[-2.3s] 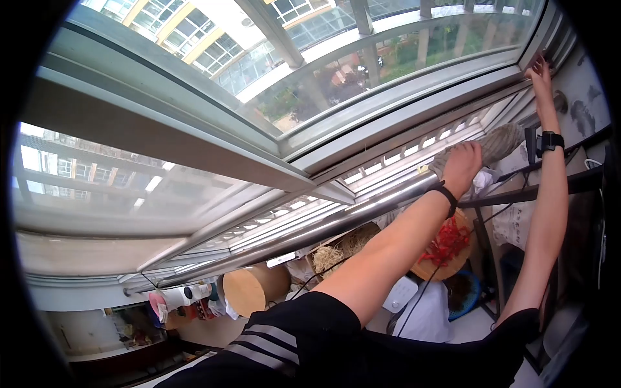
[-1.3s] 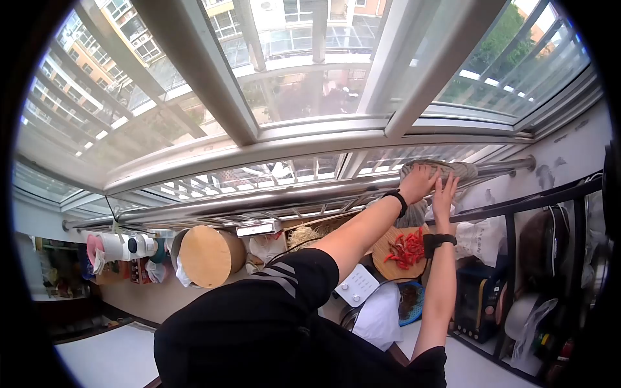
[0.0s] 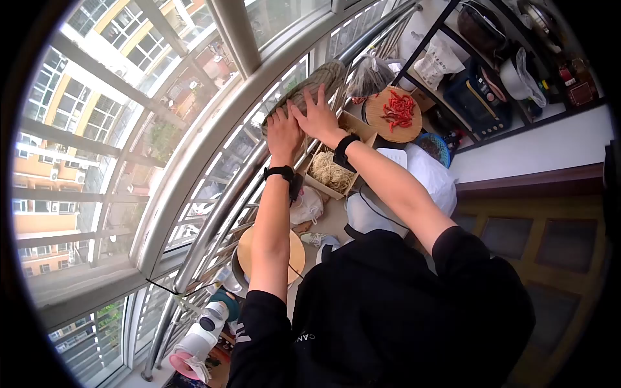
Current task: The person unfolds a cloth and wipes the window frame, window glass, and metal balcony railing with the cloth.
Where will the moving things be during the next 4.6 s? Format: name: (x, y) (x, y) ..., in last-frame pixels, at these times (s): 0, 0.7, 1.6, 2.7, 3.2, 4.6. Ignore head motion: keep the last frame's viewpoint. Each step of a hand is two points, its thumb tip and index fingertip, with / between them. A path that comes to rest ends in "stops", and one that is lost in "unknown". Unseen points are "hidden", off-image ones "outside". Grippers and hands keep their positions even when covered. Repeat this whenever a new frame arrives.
gray-green striped cloth: (305, 91) (322, 86) (307, 98) stops
right hand: (293, 109)/(308, 87) (310, 117)/(315, 90) (387, 181)/(387, 182) (386, 170)/(385, 171) (384, 173)/(382, 174) (329, 95)/(321, 73)

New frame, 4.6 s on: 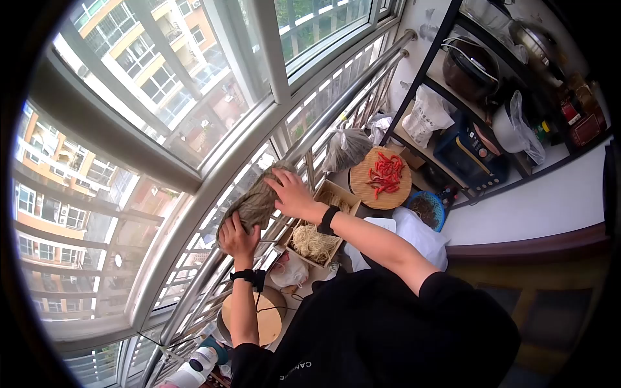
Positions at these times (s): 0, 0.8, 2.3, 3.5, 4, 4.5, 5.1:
gray-green striped cloth: (256, 202) (263, 198) outside outside outside (384, 14) (384, 11)
left hand: (254, 224)/(235, 211) (256, 217)/(237, 209) outside outside outside (385, 24)/(382, 13) (387, 23)/(384, 12)
right hand: (276, 201)/(267, 178) (278, 190)/(273, 175) outside outside outside unknown

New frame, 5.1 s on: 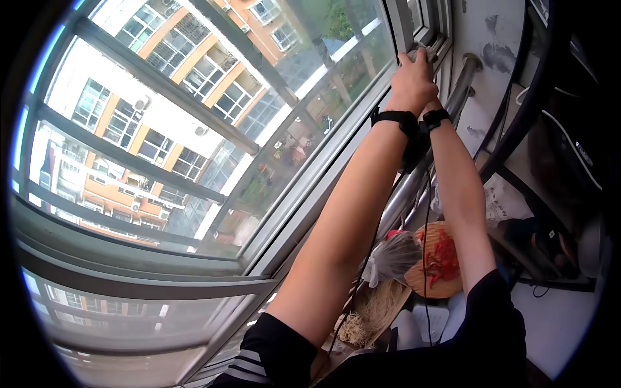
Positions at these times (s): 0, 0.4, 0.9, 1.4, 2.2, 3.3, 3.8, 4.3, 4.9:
gray-green striped cloth: (419, 54) (422, 60) (381, 120) (299, 242) (391, 110) (290, 294) (252, 358) (247, 360) (307, 309)
left hand: (430, 81)/(421, 55) (435, 80)/(423, 60) (375, 166)/(368, 132) (302, 296)/(278, 271) (387, 157)/(369, 132) (291, 345)/(273, 328) (260, 384)/(252, 371) (261, 387)/(238, 379) (311, 331)/(286, 315)

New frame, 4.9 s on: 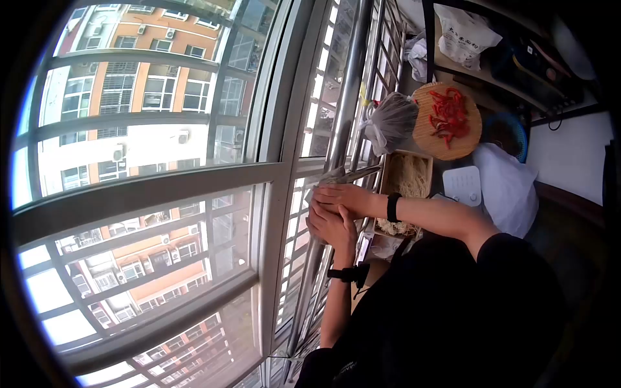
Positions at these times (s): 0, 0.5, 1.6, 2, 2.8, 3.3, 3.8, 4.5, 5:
gray-green striped cloth: (328, 184) (353, 61) (387, 190) (426, 275) (400, 233) (340, 186) (341, 181) (342, 171) (344, 174)
left hand: (342, 204)/(312, 200) (373, 52)/(344, 41) (406, 213)/(387, 194) (420, 289)/(410, 271) (380, 259)/(374, 256) (332, 190)/(328, 183) (329, 182)/(331, 172) (332, 177)/(331, 170) (335, 186)/(331, 181)
right hand: (331, 213)/(314, 201) (358, 64)/(344, 43) (400, 209)/(391, 198) (425, 257)/(415, 260) (417, 226)/(413, 217) (334, 164)/(329, 159) (340, 162)/(334, 157) (350, 164)/(348, 158) (353, 167)/(348, 161)

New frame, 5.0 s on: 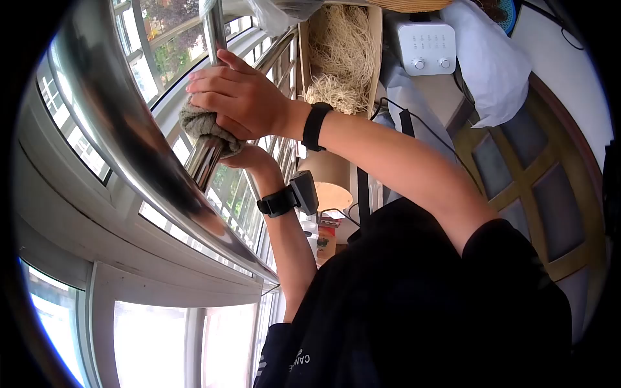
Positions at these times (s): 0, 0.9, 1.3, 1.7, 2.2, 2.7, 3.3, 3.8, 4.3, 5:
gray-green striped cloth: (207, 123) (208, 112) (274, 161) (325, 214) (257, 126) (242, 135) (260, 120) (252, 158) (268, 207) (256, 162)
left hand: (201, 153)/(199, 128) (221, 148)/(204, 138) (266, 182)/(257, 178) (293, 227)/(292, 223) (253, 134)/(226, 130) (249, 132)/(237, 129) (245, 114)/(233, 109) (256, 152)/(235, 152) (262, 205)/(254, 203) (253, 167)/(244, 164)
right hand: (213, 112)/(196, 106) (226, 142)/(199, 137) (288, 148)/(292, 120) (344, 199)/(344, 189) (272, 141)/(264, 105) (237, 166)/(242, 112) (260, 124)/(266, 96) (268, 169)/(266, 149) (291, 204)/(286, 194) (252, 178)/(260, 149)

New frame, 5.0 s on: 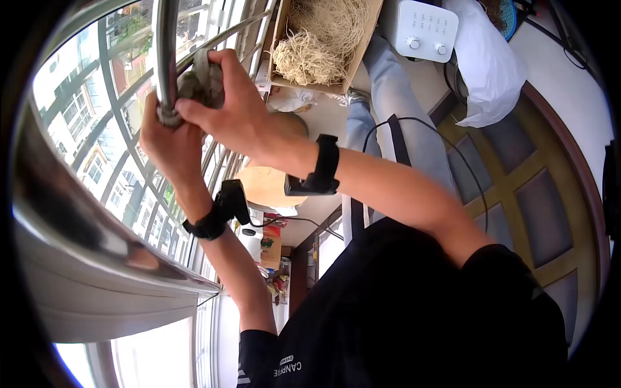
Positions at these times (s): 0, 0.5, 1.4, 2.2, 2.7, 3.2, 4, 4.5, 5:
gray-green striped cloth: (194, 87) (208, 198) (246, 285) (256, 284) (284, 275) (312, 265) (201, 217) (197, 203) (198, 183)
left hand: (187, 99)/(175, 92) (206, 199)/(184, 195) (266, 274)/(232, 267) (277, 283)/(268, 278) (283, 278)/(277, 276) (295, 273)/(289, 272) (185, 222)/(178, 227) (187, 217)/(190, 219) (197, 173)/(187, 185)
right hand: (179, 110)/(206, 66) (233, 204)/(227, 184) (258, 302)/(255, 289) (274, 311)/(265, 310) (305, 280)/(292, 275) (346, 257)/(336, 256) (181, 228)/(165, 218) (203, 194)/(192, 182) (201, 207)/(191, 187)

